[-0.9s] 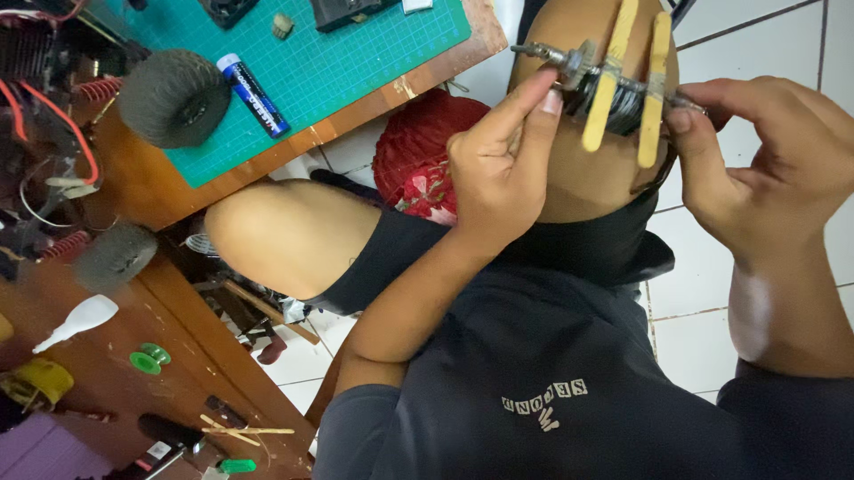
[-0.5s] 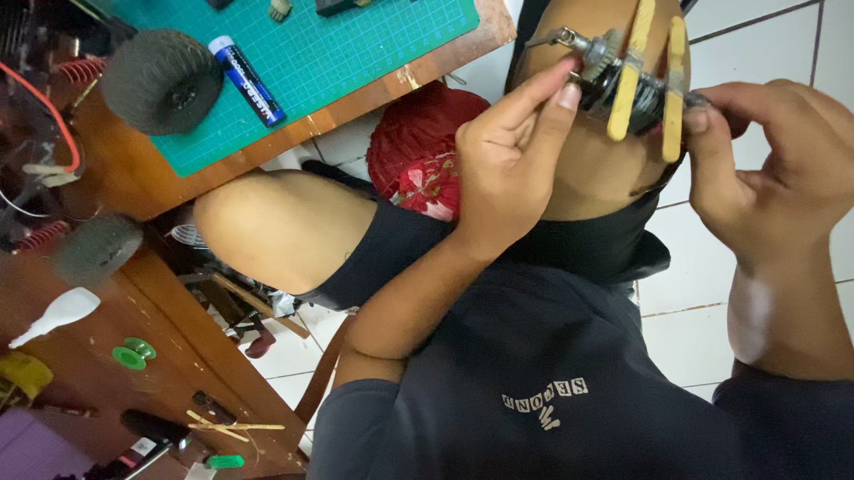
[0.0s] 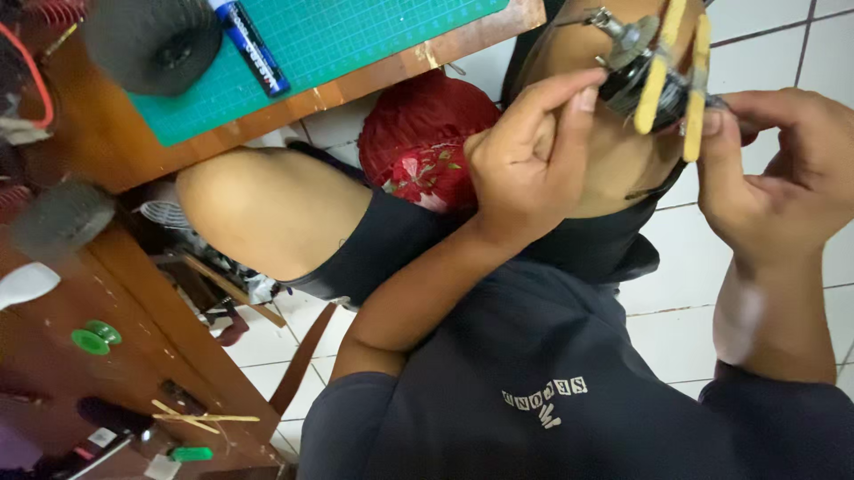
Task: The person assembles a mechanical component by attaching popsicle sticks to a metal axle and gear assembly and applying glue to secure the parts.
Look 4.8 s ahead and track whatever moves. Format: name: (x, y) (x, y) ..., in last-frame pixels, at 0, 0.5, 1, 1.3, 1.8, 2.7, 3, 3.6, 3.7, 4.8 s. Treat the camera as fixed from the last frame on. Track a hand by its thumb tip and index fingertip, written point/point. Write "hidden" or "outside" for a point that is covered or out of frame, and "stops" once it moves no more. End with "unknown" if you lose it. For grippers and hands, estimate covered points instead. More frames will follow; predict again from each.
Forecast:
black motor and geared axle assembly with popsicle sticks: (657, 88) (671, 87) (669, 90) (673, 90) (688, 87) (689, 95) (681, 99) (683, 98) (682, 96) (663, 97)
left hand: (587, 91)/(589, 74) (599, 95)/(605, 70) (599, 94)/(607, 76) (599, 92)/(606, 74) (607, 92)/(610, 73) (612, 93)/(621, 68) (603, 94)/(610, 77) (606, 97)/(617, 72) (605, 94)/(616, 70) (596, 92)/(605, 75)
right hand: (724, 137)/(733, 124) (751, 130)/(744, 131) (759, 111)/(725, 148) (746, 136)/(759, 125) (760, 159)/(776, 136) (753, 161)/(780, 149) (740, 146)/(766, 134) (768, 129)/(740, 170) (773, 127)/(742, 176) (748, 138)/(736, 156)

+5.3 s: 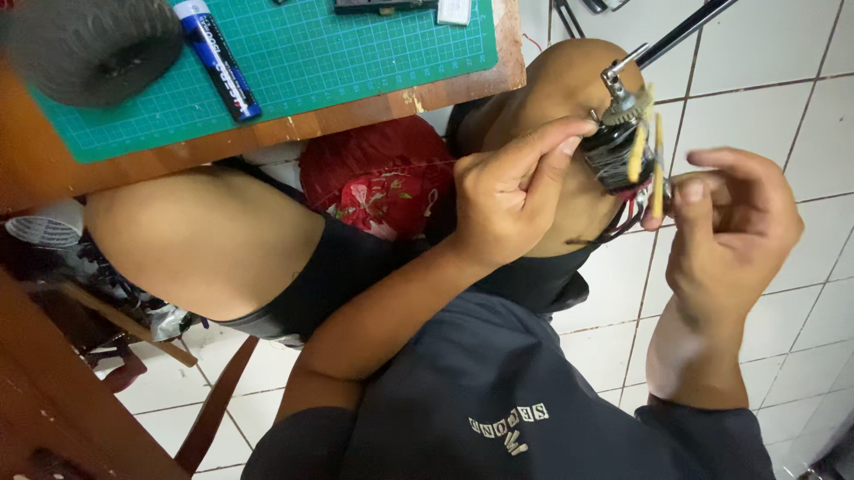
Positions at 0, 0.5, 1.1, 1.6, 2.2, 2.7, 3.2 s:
black motor and geared axle assembly with popsicle sticks: (622, 147) (617, 145) (620, 148) (619, 145) (616, 150) (618, 156) (581, 205)
left hand: (571, 137)/(582, 117) (568, 135)/(579, 114) (573, 136)/(586, 116) (567, 133)/(578, 113) (568, 136)/(579, 116) (567, 138)/(578, 120) (510, 199)/(519, 189)
right hand: (686, 179)/(681, 181) (659, 181)/(670, 184) (675, 188)/(651, 222) (664, 181)/(671, 176) (652, 194)/(662, 197) (663, 192)/(641, 209) (670, 226)/(627, 230)

